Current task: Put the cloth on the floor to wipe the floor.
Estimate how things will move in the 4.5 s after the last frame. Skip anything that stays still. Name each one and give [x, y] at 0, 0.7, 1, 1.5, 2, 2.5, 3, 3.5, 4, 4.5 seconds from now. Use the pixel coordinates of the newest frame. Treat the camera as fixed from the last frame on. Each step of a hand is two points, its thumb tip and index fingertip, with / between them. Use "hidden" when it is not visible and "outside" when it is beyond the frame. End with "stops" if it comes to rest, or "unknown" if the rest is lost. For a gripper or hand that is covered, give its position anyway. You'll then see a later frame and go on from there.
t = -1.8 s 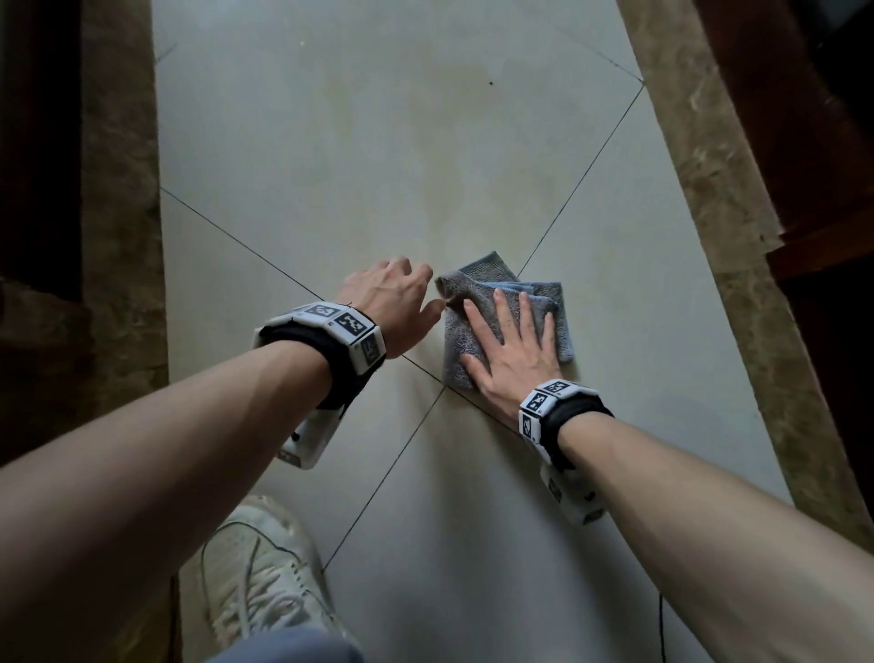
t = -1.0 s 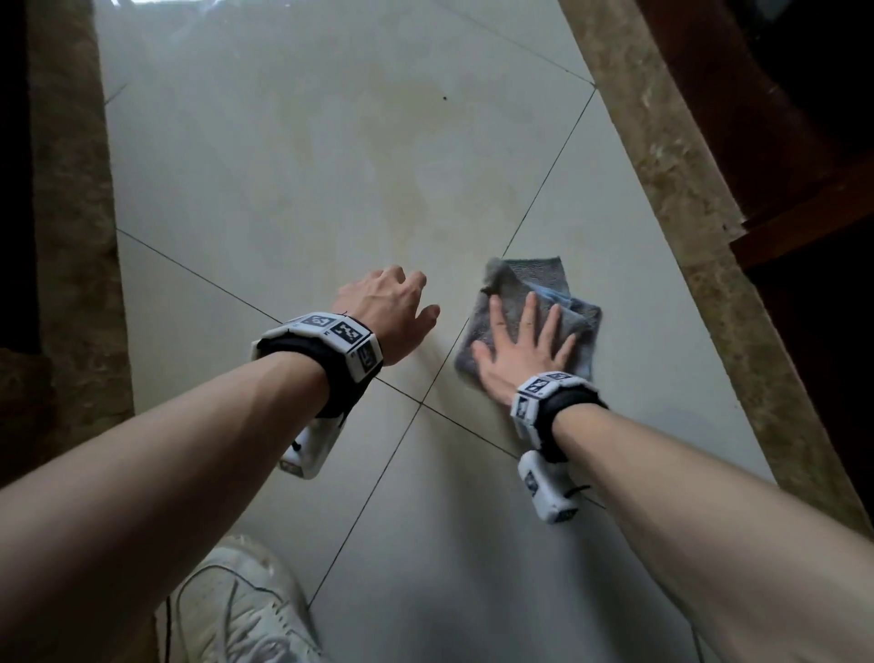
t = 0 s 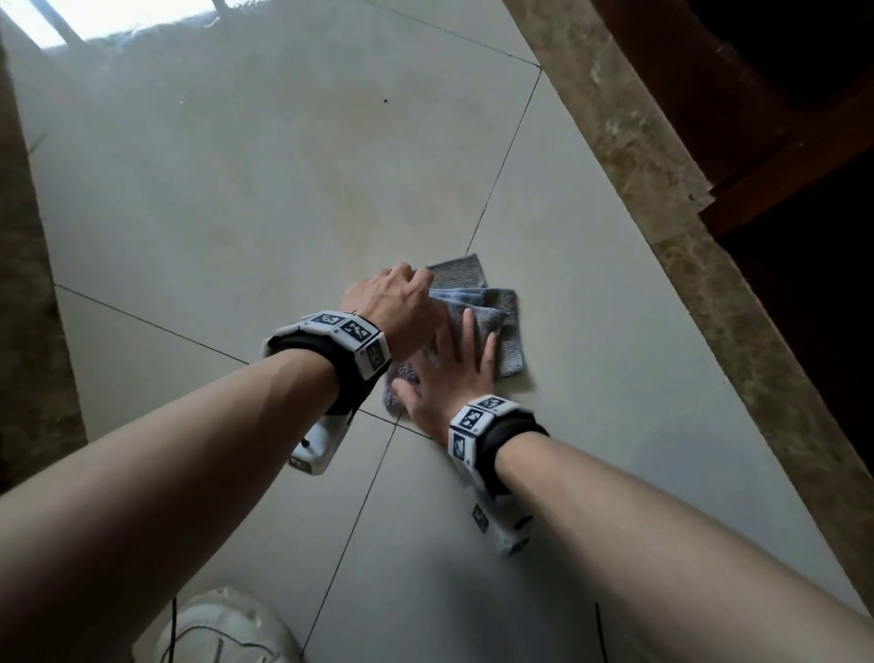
gray cleaning cloth: [456, 328] [466, 295] [553, 274] [415, 302] [456, 230] [322, 343] [298, 311] [260, 334] [170, 347] [226, 281]
left hand: [443, 299]/[425, 283] [429, 300]/[410, 280] [413, 303]/[392, 287] [386, 244]/[363, 233] [291, 296]/[273, 280] [269, 317]/[254, 299] [194, 354]/[177, 341] [152, 394]/[134, 377] [72, 445]/[49, 430] [94, 433]/[69, 410]
right hand: [397, 381]/[409, 324] [407, 347]/[419, 291] [499, 305]/[523, 255] [377, 365]/[364, 310] [409, 268]/[420, 217] [318, 408]/[283, 358] [262, 374]/[250, 312] [245, 389]/[228, 336] [147, 418]/[123, 364] [193, 327]/[194, 273]

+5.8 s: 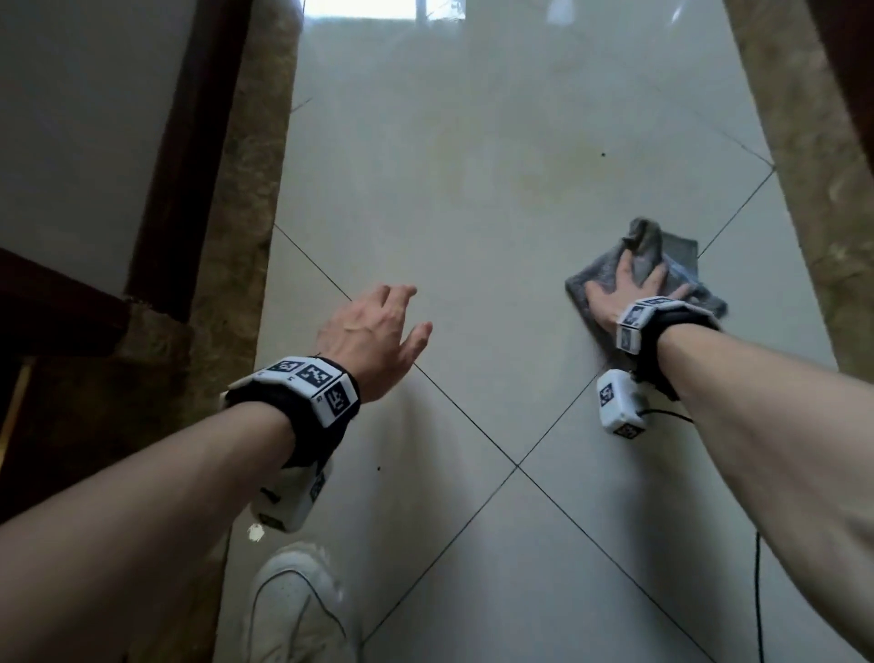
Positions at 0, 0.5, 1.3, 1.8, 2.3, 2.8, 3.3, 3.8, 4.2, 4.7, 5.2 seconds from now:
gray cleaning cloth: [645, 284] [403, 323] [698, 283] [554, 279] [573, 241] [666, 235] [729, 235] [578, 235] [676, 235] [506, 221] [687, 213]
left hand: [426, 322]/[410, 291] [409, 318]/[390, 295] [514, 225]/[498, 206] [485, 152]/[471, 137] [511, 204]/[503, 186] [612, 174]/[595, 159] [587, 192]/[573, 176] [569, 158]/[555, 143] [547, 152]/[532, 138] [493, 153]/[481, 156] [506, 154]/[496, 137]
right hand: [586, 285]/[625, 256] [371, 401]/[365, 334] [642, 288]/[687, 267] [495, 300]/[525, 263] [537, 262]/[544, 226] [618, 264]/[624, 226] [674, 250]/[693, 216] [525, 269]/[529, 219] [631, 247]/[653, 209] [465, 258]/[456, 214] [642, 227]/[667, 193]

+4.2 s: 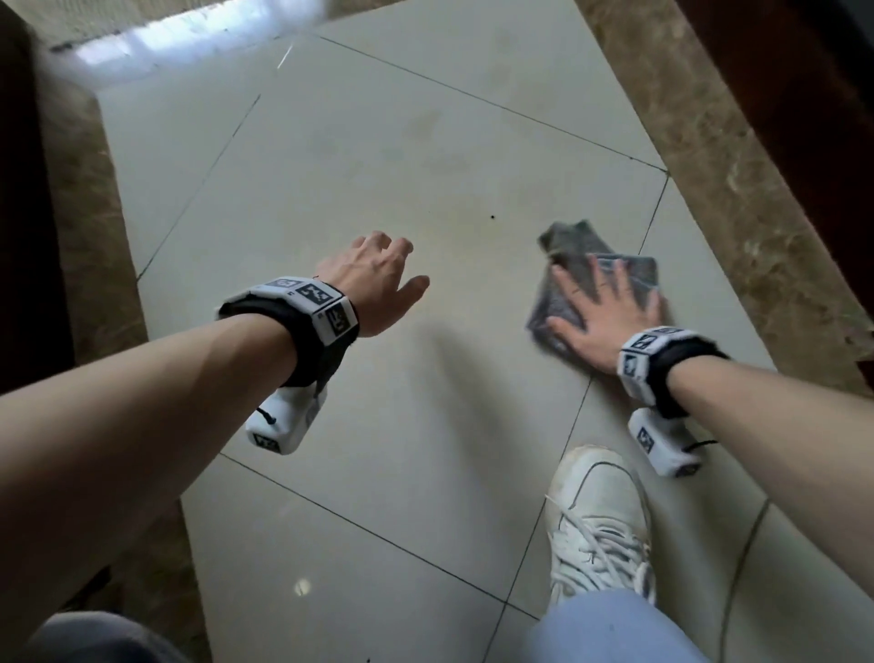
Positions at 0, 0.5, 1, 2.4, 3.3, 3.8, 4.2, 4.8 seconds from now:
gray cleaning cloth: [590, 294] [413, 334] [595, 265] [602, 228] [422, 266] [471, 253] [303, 315] [326, 282]
left hand: [426, 275]/[408, 249] [371, 285]/[361, 278] [385, 284]/[370, 255] [424, 266]/[409, 224] [370, 270]/[353, 237] [262, 307]/[246, 283] [167, 345]/[150, 325] [151, 373]/[132, 345]
right hand: [549, 319]/[559, 268] [383, 393]/[359, 344] [554, 292]/[569, 242] [552, 241]/[572, 200] [378, 307]/[374, 258] [434, 289]/[445, 238] [270, 372]/[257, 315] [312, 326]/[301, 278]

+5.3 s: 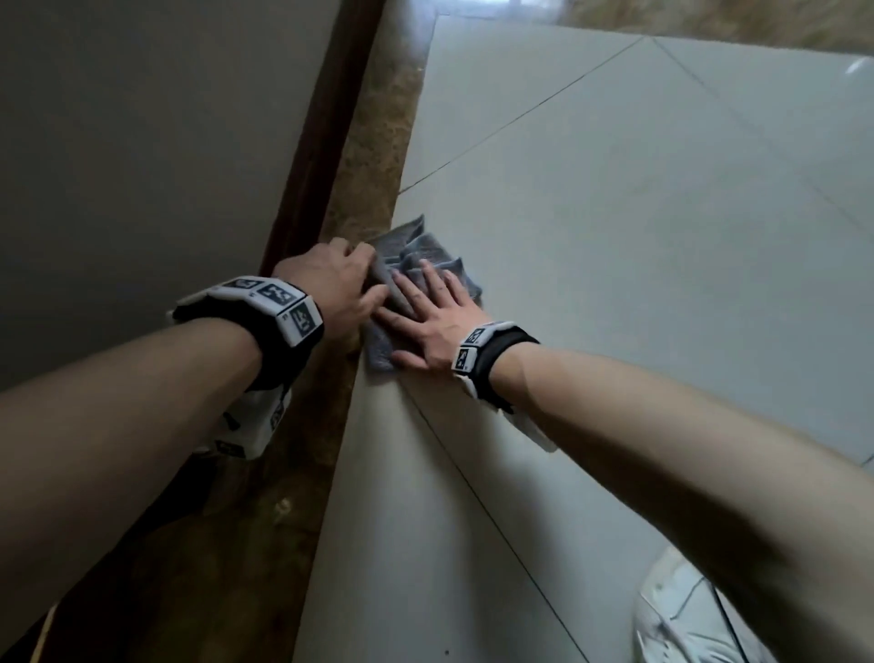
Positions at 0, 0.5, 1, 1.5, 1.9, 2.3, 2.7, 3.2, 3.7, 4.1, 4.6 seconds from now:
gray cleaning cloth: [414, 290] [700, 261] [582, 233] [555, 217] [845, 199] [762, 152] [824, 143] outside outside [807, 123] [827, 109]
left hand: [388, 285]/[370, 259] [446, 276]/[427, 243] [467, 269]/[452, 232] [486, 207]/[464, 170] [678, 137]/[657, 105] [702, 77]/[680, 55] [767, 86]/[741, 72] [750, 116]/[727, 103] [760, 120]/[737, 105] [716, 98]/[688, 90] [686, 96]/[658, 90]
right hand: [394, 355]/[376, 302] [652, 275]/[690, 240] [521, 264]/[546, 212] [534, 269]/[523, 218] [775, 200]/[827, 177] [679, 173]/[695, 135] [753, 175]/[762, 136] [844, 193]/outside [846, 207]/[845, 182] [741, 137]/[771, 105] [802, 129]/[806, 97]

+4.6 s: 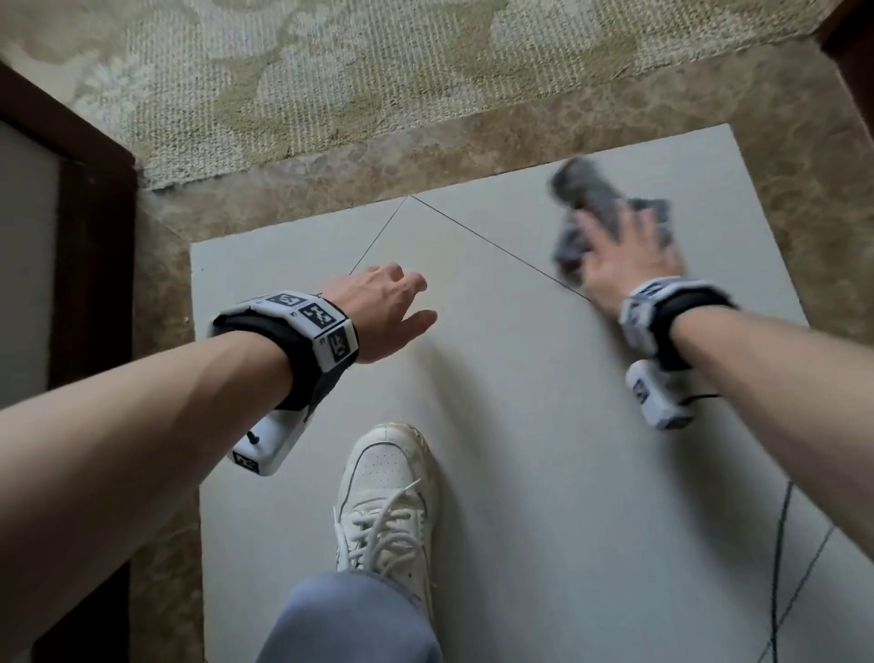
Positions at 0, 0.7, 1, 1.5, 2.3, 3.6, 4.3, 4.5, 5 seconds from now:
gray cleaning cloth: [609, 228] [436, 330] [546, 215] [264, 389] [240, 397] [709, 210] [774, 308] [729, 349] [820, 384]
left hand: [434, 310]/[418, 287] [403, 310]/[389, 287] [333, 342]/[318, 318] [233, 390]/[226, 368] [193, 401]/[176, 374] [478, 289]/[461, 248] [625, 318]/[611, 272] [651, 318]/[635, 271] [647, 328]/[635, 285]
right hand: [592, 256]/[587, 214] [445, 375]/[407, 343] [517, 251]/[524, 205] [278, 428]/[233, 414] [260, 426]/[222, 428] [681, 252]/[686, 198] [751, 349]/[749, 289] [685, 396]/[689, 330] [794, 428]/[802, 364]

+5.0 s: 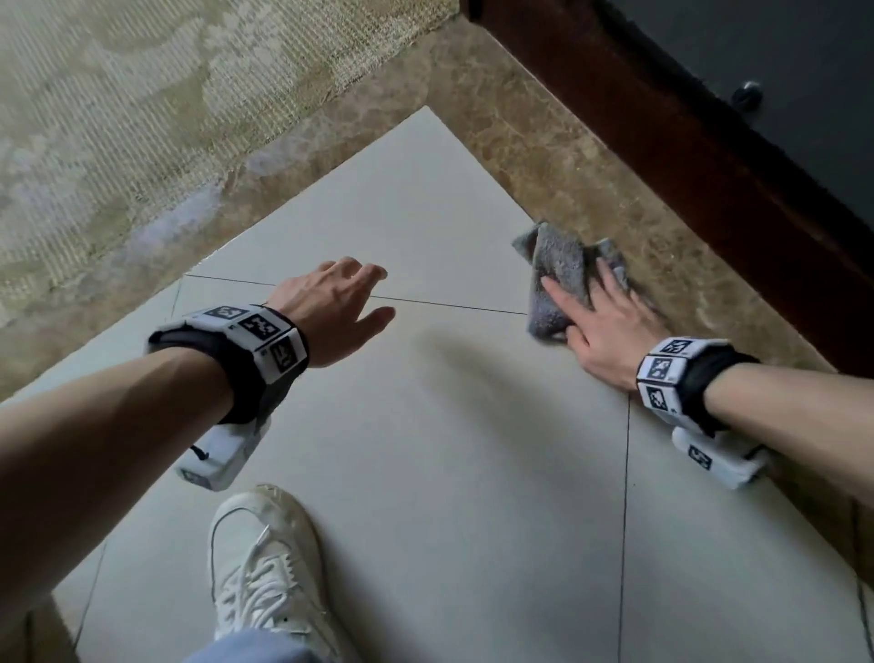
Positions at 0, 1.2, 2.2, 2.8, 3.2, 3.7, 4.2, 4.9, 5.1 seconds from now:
gray cleaning cloth: [569, 282] [217, 407] outside [167, 654] [309, 599] [457, 507] [584, 514] [407, 578] [542, 478]
left hand: [393, 304]/[382, 271] [17, 552]/outside [15, 660]/outside outside [179, 509]/[167, 462] [401, 440]/[399, 380] [511, 494]/[516, 435] [469, 478]/[472, 418] [444, 473]/[447, 414]
right hand: [569, 325]/[553, 272] [252, 444]/[218, 417] outside outside [368, 633]/[321, 618] [441, 587]/[420, 511] [583, 567]/[566, 499] [468, 662]/[425, 608] [555, 528]/[527, 469]

